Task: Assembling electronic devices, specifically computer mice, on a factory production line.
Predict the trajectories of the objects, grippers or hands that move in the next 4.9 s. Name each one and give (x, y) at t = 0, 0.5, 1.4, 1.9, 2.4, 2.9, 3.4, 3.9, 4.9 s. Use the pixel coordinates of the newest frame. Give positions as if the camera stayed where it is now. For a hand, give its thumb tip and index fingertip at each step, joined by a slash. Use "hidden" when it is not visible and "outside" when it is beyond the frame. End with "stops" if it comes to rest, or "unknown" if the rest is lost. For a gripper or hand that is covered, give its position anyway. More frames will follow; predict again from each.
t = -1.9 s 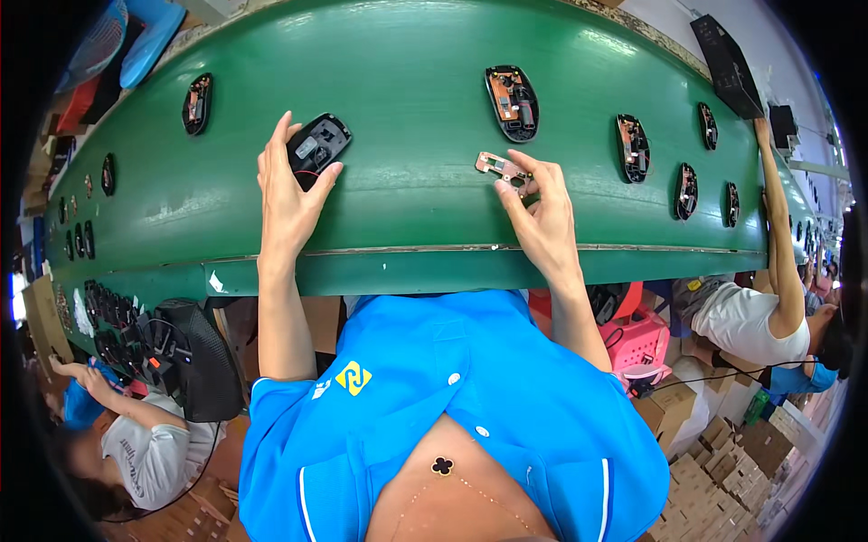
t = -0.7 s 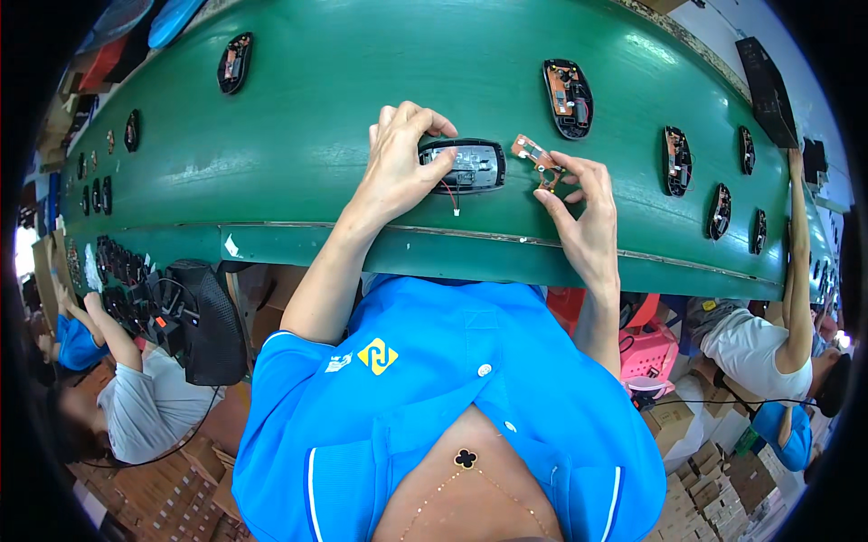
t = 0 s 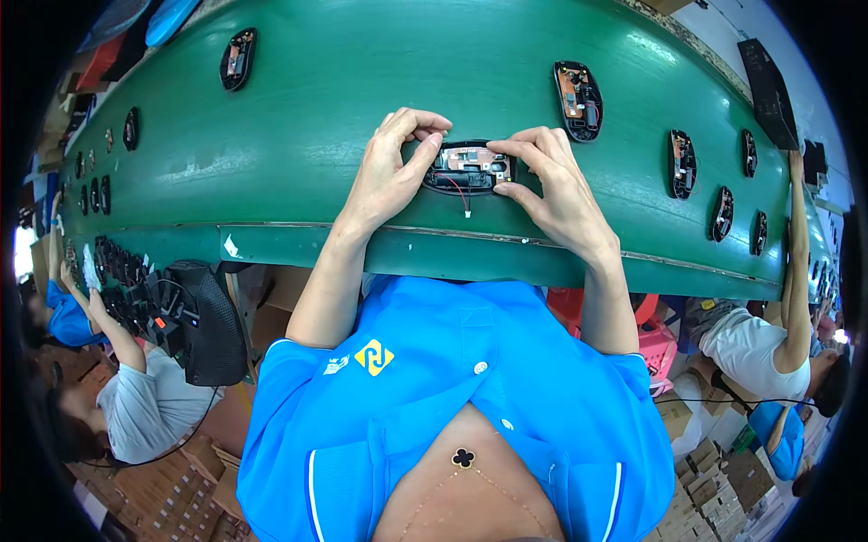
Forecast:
black mouse bottom shell with red wire: (468, 167) (469, 168) (475, 189) (475, 193) (486, 194) (482, 193) (478, 193) (479, 192) (467, 184)
orange circuit board: (475, 161) (472, 163) (470, 180) (471, 184) (484, 182) (481, 184) (473, 188) (479, 181) (465, 173)
left hand: (438, 141)/(448, 133) (440, 144)/(447, 134) (464, 170)/(474, 145) (464, 171)/(476, 146) (475, 172)/(476, 146) (473, 173)/(474, 147) (471, 170)/(475, 146) (467, 171)/(465, 147) (460, 166)/(457, 141)
right hand: (505, 188)/(494, 146) (512, 188)/(504, 147) (476, 188)/(478, 173) (484, 184)/(486, 170) (524, 217)/(528, 202) (501, 209)/(503, 197) (483, 192)/(485, 183) (518, 221)/(523, 207) (465, 184)/(465, 178)

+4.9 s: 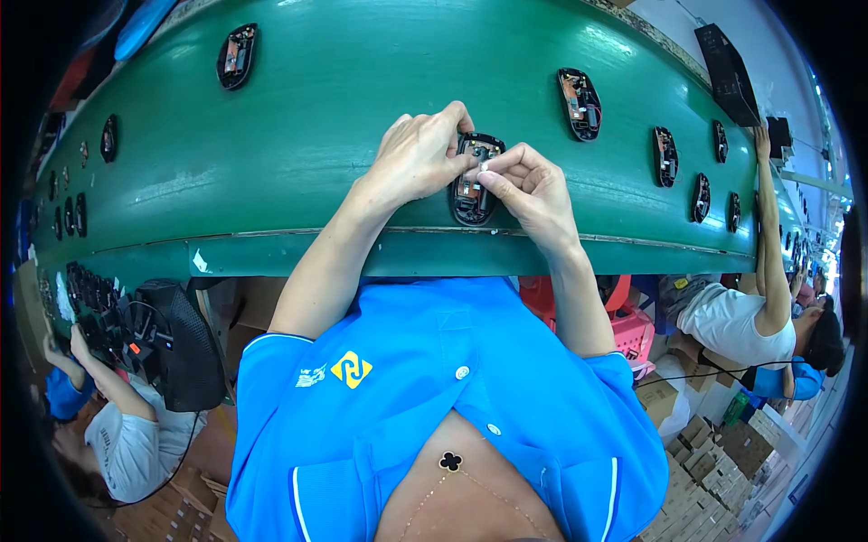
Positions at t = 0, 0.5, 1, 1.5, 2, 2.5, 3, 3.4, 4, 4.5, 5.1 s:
black mouse bottom shell with red wire: (476, 179) (477, 181) (476, 182) (476, 185) (479, 185) (480, 186) (487, 185) (477, 182) (340, 124) (324, 123) (298, 125)
left hand: (465, 161)/(460, 136) (465, 162)/(461, 138) (465, 163)/(462, 139) (466, 163)/(466, 138) (467, 165)/(468, 141) (463, 167)/(465, 144) (469, 165)/(467, 145) (462, 168)/(462, 144) (337, 101)/(371, 76) (321, 91)/(357, 71) (294, 119)/(336, 81)
right hand: (479, 178)/(478, 171) (479, 205)/(479, 207) (490, 193)/(494, 189) (481, 189)/(486, 181) (488, 192)/(490, 185) (488, 191)/(497, 187) (494, 196)/(499, 186) (496, 201)/(501, 178) (373, 213)/(363, 163) (357, 214)/(339, 173) (330, 222)/(304, 187)

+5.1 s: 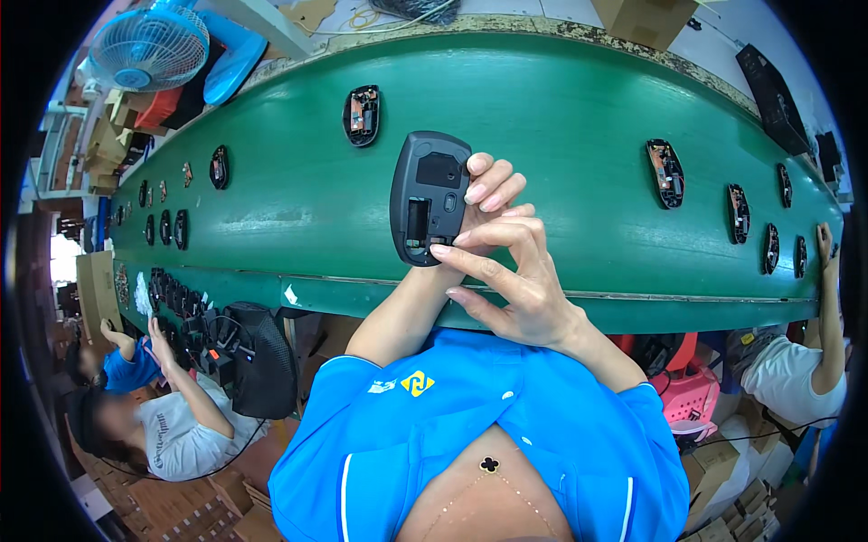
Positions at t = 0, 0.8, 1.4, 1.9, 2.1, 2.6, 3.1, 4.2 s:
black mouse bottom shell with red wire: (430, 198) (421, 206) (411, 208) (411, 209) (416, 210) (530, 198) (543, 184) (553, 189)
orange circuit board: hidden hidden hidden hidden hidden (529, 187) (540, 175) (551, 181)
left hand: (425, 191)/(465, 161) (426, 198)/(465, 171) (415, 205)/(454, 180) (417, 205)/(452, 182) (424, 196)/(454, 179) (519, 187)/(512, 163) (529, 160)/(524, 145) (401, 123)/(342, 98)
right hand: (453, 287)/(436, 255) (447, 290)/(429, 260) (441, 289)/(422, 262) (440, 286)/(422, 263) (445, 284)/(430, 264) outside unknown

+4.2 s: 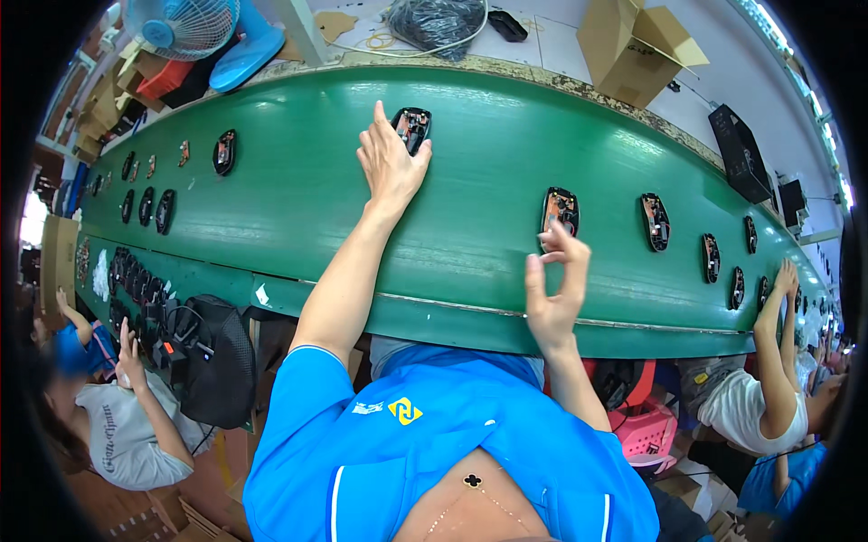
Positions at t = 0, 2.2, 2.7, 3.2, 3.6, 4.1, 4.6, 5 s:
black mouse shell with fitted circuit board: (410, 131) (454, 155) stops
black mouse shell with fitted circuit board: (224, 152) (224, 152) (224, 152) (224, 152) (235, 134) (271, 122) (304, 121) (307, 126)

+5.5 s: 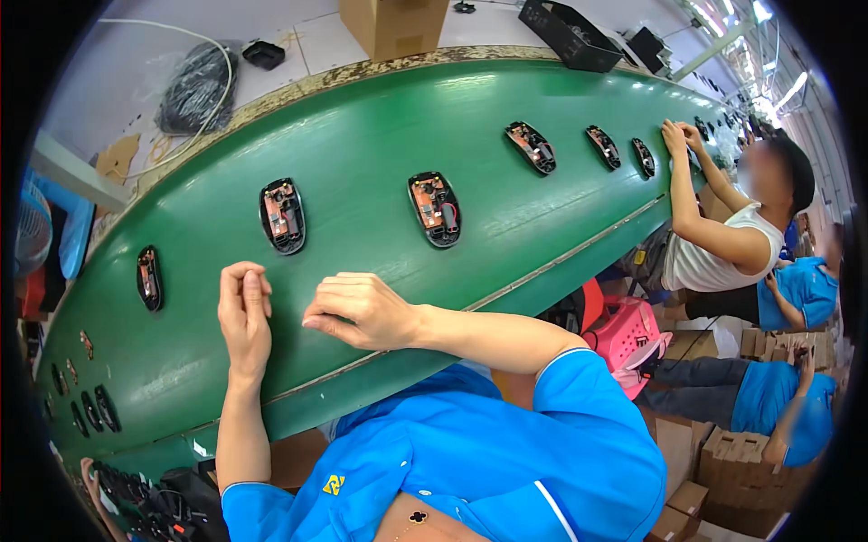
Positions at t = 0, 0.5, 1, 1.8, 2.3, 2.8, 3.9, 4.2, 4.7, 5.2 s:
black mouse bottom shell with red wire: (107, 408) (107, 408) (107, 408) (130, 377) (256, 343) (287, 335) (299, 326) (294, 327) (302, 320) (302, 320)
orange circuit board: (87, 344) (87, 344) (87, 344) (87, 344) (87, 344) (87, 344) (94, 334) (106, 327) (330, 283) (373, 275)
left hand: (255, 276)/(263, 272) (242, 267)/(246, 263) (157, 247)/(154, 256) (140, 352)/(126, 360) (288, 318)/(254, 288) (285, 322)/(254, 285) (107, 332)/(98, 327) (120, 309)/(106, 302) (295, 313)/(260, 265) (303, 345)/(271, 291)
right hand: (312, 322)/(317, 319) (309, 295)/(333, 303) (338, 303)/(369, 310) (336, 320)/(364, 323) (322, 308)/(296, 272) (334, 326)/(288, 271) (334, 319)/(305, 295) (327, 302)/(303, 290) (350, 279)/(335, 246) (404, 291)/(391, 255)

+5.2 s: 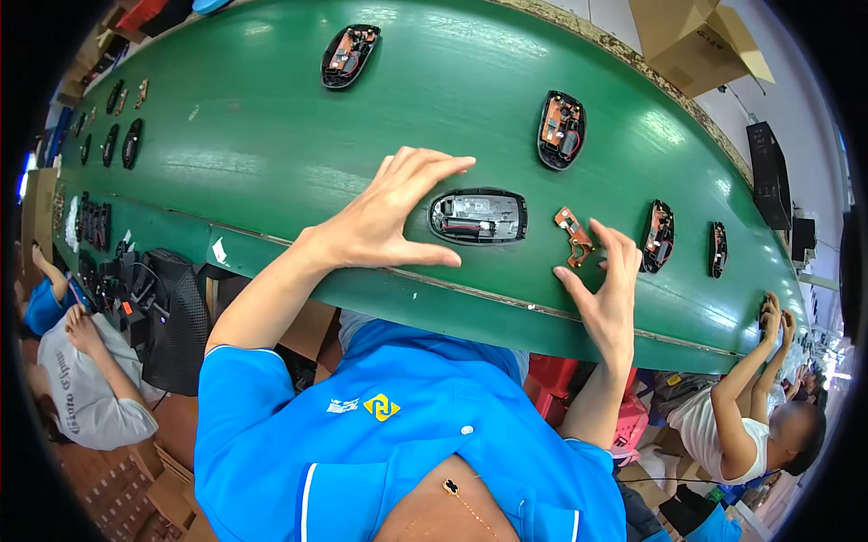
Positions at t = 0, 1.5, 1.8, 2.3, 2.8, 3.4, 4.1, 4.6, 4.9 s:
black mouse bottom shell with red wire: (477, 217) (490, 236) (497, 247) (498, 255) (500, 252) (501, 252) (495, 238) stops
orange circuit board: (575, 236) (501, 230) (507, 236) (506, 241) (500, 241) (497, 242) (490, 227) stops
left hand: (452, 238)/(472, 165) (469, 265)/(503, 188) (482, 252)/(503, 204) (499, 238)/(515, 214) (500, 229)/(510, 209) (499, 226)/(514, 208) (487, 212)/(488, 189) stops
right hand: (571, 267)/(588, 230) (521, 267)/(522, 219) (526, 259)/(530, 221) (526, 252)/(526, 232) (522, 250)/(522, 241) (514, 254)/(519, 253) (499, 251)/(497, 237) (507, 252)/(508, 237) (509, 252)/(509, 235)

